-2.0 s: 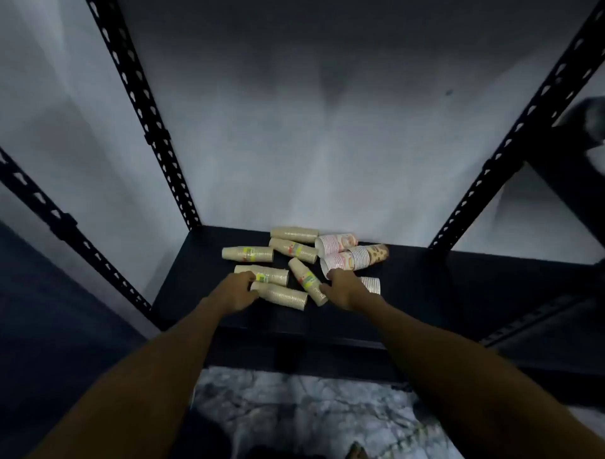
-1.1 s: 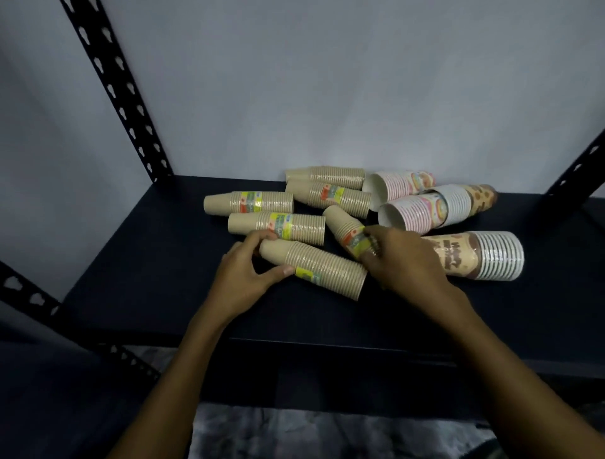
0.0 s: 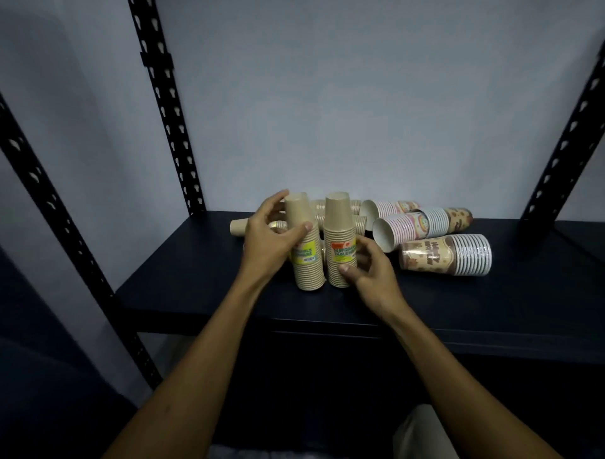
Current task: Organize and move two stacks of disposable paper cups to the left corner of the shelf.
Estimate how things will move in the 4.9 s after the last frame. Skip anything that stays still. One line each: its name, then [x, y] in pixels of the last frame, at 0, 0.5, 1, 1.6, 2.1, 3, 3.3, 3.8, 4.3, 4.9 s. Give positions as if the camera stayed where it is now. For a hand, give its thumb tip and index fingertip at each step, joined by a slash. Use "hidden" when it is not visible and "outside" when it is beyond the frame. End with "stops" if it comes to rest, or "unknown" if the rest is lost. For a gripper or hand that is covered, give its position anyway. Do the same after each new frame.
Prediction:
beige paper cup stack: [303, 242] [308, 245] [303, 245] [302, 243] [298, 244] [174, 228] [184, 212] [189, 207] stops
beige paper cup stack: [340, 240] [340, 242] [335, 241] [334, 242] [331, 244] [203, 225] [210, 209] [214, 203] stops
left hand: [309, 223]/[290, 192] [323, 278]/[309, 244] [316, 283]/[296, 248] [310, 281]/[295, 251] [306, 281]/[294, 254] [186, 254]/[176, 240] [195, 238]/[184, 224] [199, 232]/[187, 221] [198, 231]/[185, 219] [198, 232]/[182, 218]
right hand: [341, 269]/[348, 238] [337, 271]/[345, 243] [333, 277]/[340, 246] [330, 280]/[339, 251] [327, 281]/[336, 254] [202, 252]/[208, 228] [211, 234]/[215, 212] [216, 227]/[220, 210] stops

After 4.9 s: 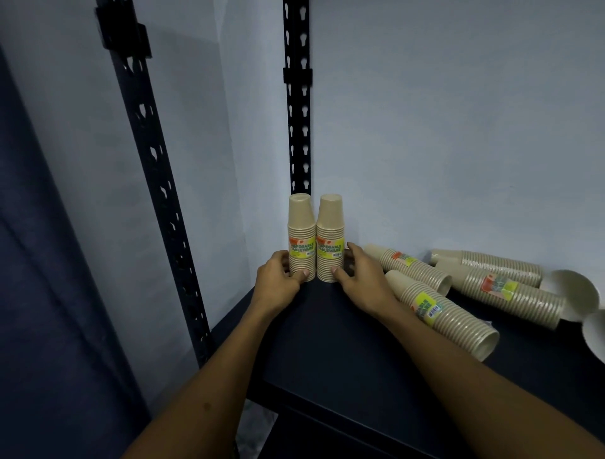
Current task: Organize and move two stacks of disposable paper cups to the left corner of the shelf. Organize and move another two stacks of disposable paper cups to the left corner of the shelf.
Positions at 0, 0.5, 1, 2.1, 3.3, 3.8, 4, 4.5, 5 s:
beige paper cup stack: [439, 313] [439, 313] [439, 313] [433, 283] [443, 280] [446, 281] [445, 281] [445, 281] [395, 288]
beige paper cup stack: [501, 291] [501, 291] [501, 291] [466, 288] [470, 275] [464, 277] [466, 277] [467, 279] [427, 285]
left hand: [307, 270]/[290, 250] [285, 287]/[288, 278] [370, 326]/[363, 329] [435, 300]/[404, 271] [439, 325]/[416, 290] [445, 329]/[420, 288] [444, 329]/[419, 290] [446, 331]/[420, 291] [399, 338]/[379, 304]
right hand: [332, 266]/[337, 245] [347, 311]/[346, 293] [479, 405]/[462, 393] [509, 306]/[510, 299] [482, 325]/[490, 289] [479, 328]/[484, 292] [478, 329]/[485, 293] [478, 329]/[484, 294] [433, 336]/[436, 299]

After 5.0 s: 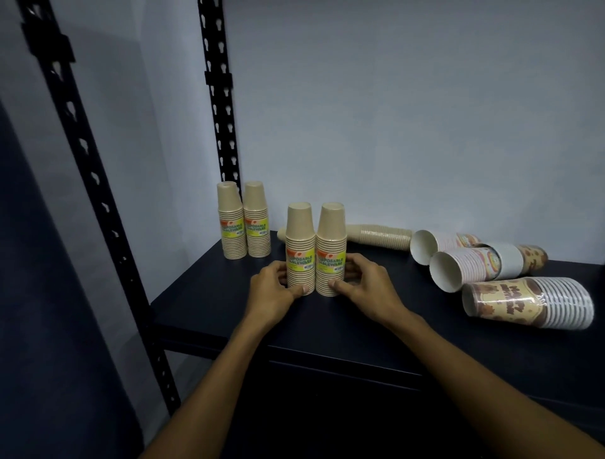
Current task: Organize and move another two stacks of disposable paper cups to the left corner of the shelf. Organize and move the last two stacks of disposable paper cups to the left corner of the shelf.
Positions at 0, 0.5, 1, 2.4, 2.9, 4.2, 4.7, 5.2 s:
beige paper cup stack: [301, 249] [233, 237] [230, 233] [232, 233] stops
beige paper cup stack: [331, 249] [263, 236] [259, 232] stops
beige paper cup stack: [282, 235] [282, 235] [282, 235] [282, 235] [282, 235] [346, 223] [344, 209] [342, 209]
beige paper cup stack: [380, 236] [380, 236] [380, 236] [380, 236] [380, 236] [373, 235] [370, 224] [368, 223]
left hand: [308, 288]/[294, 266] [246, 272]/[232, 252] [242, 265]/[225, 252] [236, 266]/[226, 252] [230, 266]/[221, 257] [336, 232]/[316, 230] [338, 243]/[320, 224] [335, 252]/[324, 229]
right hand: [330, 282]/[333, 257] [263, 265]/[268, 243] [261, 264]/[268, 243] [264, 261]/[270, 252] [279, 265]/[285, 252] [395, 252]/[384, 229] [376, 241]/[373, 223] [365, 241]/[383, 216]

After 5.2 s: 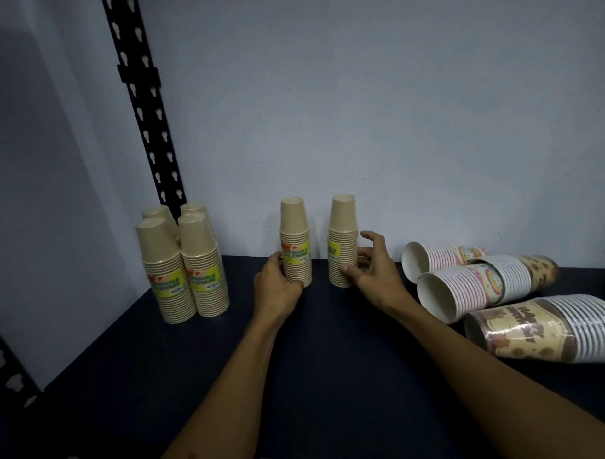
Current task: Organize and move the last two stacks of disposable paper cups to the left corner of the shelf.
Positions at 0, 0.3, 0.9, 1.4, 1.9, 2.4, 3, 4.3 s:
beige paper cup stack: [296, 242] [297, 242] [301, 243] [303, 243] [302, 243] [290, 262] [173, 301] [151, 298]
beige paper cup stack: [342, 241] [338, 243] [336, 242] [332, 241] [333, 242] [324, 259] [218, 293] [200, 287]
left hand: [305, 282]/[290, 253] [302, 283]/[291, 252] [307, 280]/[294, 254] [309, 280]/[296, 253] [308, 281]/[295, 253] [297, 304]/[284, 271] [190, 349]/[171, 309] [175, 337]/[153, 317]
right hand: [340, 265]/[359, 232] [332, 269]/[350, 241] [333, 268]/[343, 239] [333, 267]/[338, 240] [333, 268]/[338, 239] [326, 289]/[331, 258] [220, 327]/[230, 288] [209, 324]/[219, 300]

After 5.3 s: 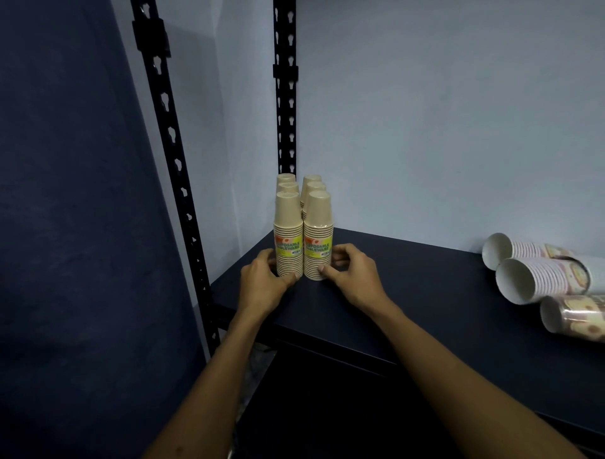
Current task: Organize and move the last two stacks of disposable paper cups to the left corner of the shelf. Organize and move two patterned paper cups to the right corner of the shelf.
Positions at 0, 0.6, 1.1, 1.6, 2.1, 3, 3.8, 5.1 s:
beige paper cup stack: [288, 237] [311, 257] [311, 257] [311, 257] [311, 257] [311, 257] [311, 257] hidden
pink patterned cup stack: [541, 280] [541, 280] [541, 280] [547, 277] [541, 286] [574, 280] [583, 283] outside
brown patterned cup stack: [577, 317] [577, 317] [577, 317] outside outside outside outside outside
left hand: [300, 273]/[278, 250] [328, 296]/[328, 294] [489, 315]/[481, 305] [581, 272]/[530, 245] [550, 278]/[523, 281] [601, 326]/[541, 283] [588, 323]/[567, 287] outside
right hand: [319, 266]/[330, 249] [373, 308]/[374, 298] outside/[601, 363] outside outside outside outside outside

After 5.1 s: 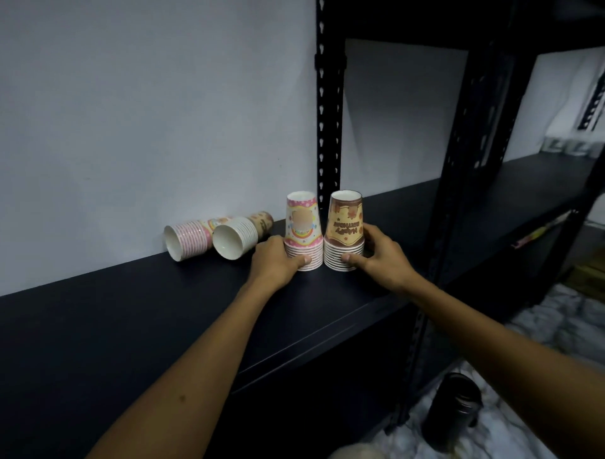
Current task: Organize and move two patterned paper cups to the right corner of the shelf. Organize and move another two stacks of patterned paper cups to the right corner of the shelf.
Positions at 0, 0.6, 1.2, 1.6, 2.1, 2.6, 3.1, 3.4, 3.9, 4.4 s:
pink patterned cup stack: [303, 231] [305, 217] stops
brown patterned cup stack: [344, 231] [341, 217] stops
pink patterned cup stack: [196, 238] [196, 238] [196, 238] [196, 238] [196, 238] [196, 238] [196, 238] [199, 233] [193, 236] [198, 223]
brown patterned cup stack: [243, 235] [243, 235] [243, 235] [243, 235] [243, 235] [243, 235] [243, 235] [240, 232] [225, 217] [226, 221]
left hand: [310, 258]/[291, 248] [310, 243]/[294, 223] [310, 242]/[297, 226] [310, 242]/[298, 226] [303, 247]/[291, 237] [269, 266]/[272, 264] [200, 256]/[204, 254] [189, 242]/[178, 223] [192, 248]/[166, 223] [198, 240]/[177, 240]
right hand: [342, 257]/[353, 223] [338, 239]/[350, 216] [343, 240]/[353, 219] [343, 240]/[353, 218] [343, 243]/[355, 222] [335, 260]/[339, 246] [249, 261]/[263, 251] [244, 224]/[263, 245] [219, 227]/[243, 205] [219, 244]/[234, 214]

